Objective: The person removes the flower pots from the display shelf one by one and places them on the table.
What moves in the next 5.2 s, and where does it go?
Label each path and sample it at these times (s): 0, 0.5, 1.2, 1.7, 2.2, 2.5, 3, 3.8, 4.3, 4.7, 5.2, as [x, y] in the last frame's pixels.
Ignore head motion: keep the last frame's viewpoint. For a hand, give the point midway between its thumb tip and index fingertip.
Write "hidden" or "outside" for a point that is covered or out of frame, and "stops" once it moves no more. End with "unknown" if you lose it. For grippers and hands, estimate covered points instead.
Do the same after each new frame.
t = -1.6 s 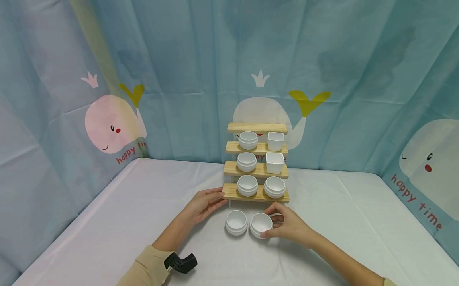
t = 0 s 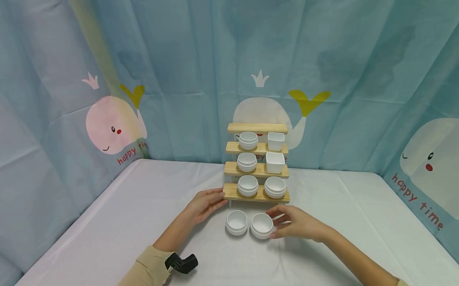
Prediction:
right hand: [264, 228] [267, 226] [271, 219] [270, 212] [270, 202] [270, 196] [268, 185] [264, 168] [261, 156] [257, 146] [253, 139]

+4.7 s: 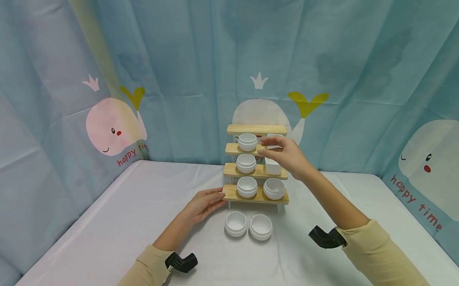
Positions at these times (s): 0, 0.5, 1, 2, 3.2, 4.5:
right hand: [256, 147] [252, 140] [248, 140] [245, 139] [242, 137] [241, 141]

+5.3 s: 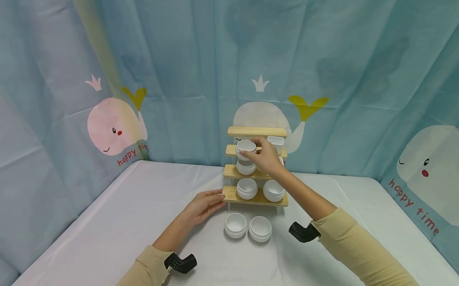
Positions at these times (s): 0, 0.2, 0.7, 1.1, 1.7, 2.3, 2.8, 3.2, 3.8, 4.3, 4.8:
round white flower pot: [246, 149] [246, 151] [249, 155] [253, 158] [259, 164] [264, 172] [270, 179] [276, 185] [282, 195] [286, 204] [287, 209]
right hand: [242, 145] [243, 147] [245, 150] [249, 155] [254, 160] [260, 169] [267, 178] [273, 183] [279, 193] [282, 202] [284, 208]

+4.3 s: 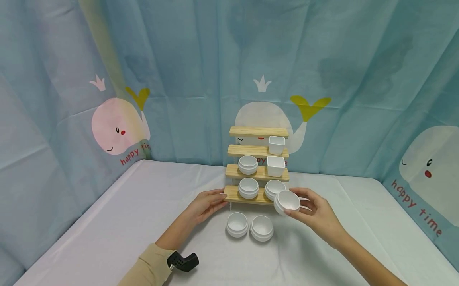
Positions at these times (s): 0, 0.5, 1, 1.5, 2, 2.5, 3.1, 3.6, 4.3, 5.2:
round white flower pot: [287, 203] [289, 209] [289, 214] [288, 220] [288, 225] [287, 229] stops
right hand: [283, 201] [285, 208] [286, 213] [285, 219] [283, 224] [283, 230] [283, 234] [283, 234] [282, 232] [286, 227]

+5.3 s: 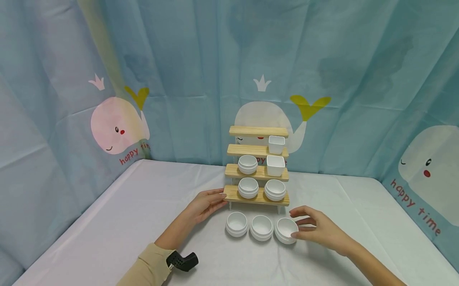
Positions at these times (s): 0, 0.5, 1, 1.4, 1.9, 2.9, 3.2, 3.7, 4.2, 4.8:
right hand: [287, 226] [289, 223] [290, 217] [290, 207] [291, 195] [290, 171] [289, 164] [287, 153] [284, 144] [280, 141]

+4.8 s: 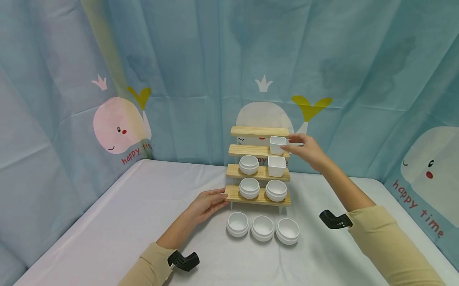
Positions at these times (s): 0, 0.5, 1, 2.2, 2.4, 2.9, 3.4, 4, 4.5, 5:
square white flower pot: [278, 145] [278, 145] [277, 145] [280, 143] [282, 144] [285, 144] [289, 147] [291, 150] [295, 155] [298, 161]
right hand: [281, 141] [277, 141] [277, 141] [280, 138] [281, 138] [285, 139] [288, 141] [290, 146] [295, 151] [298, 158]

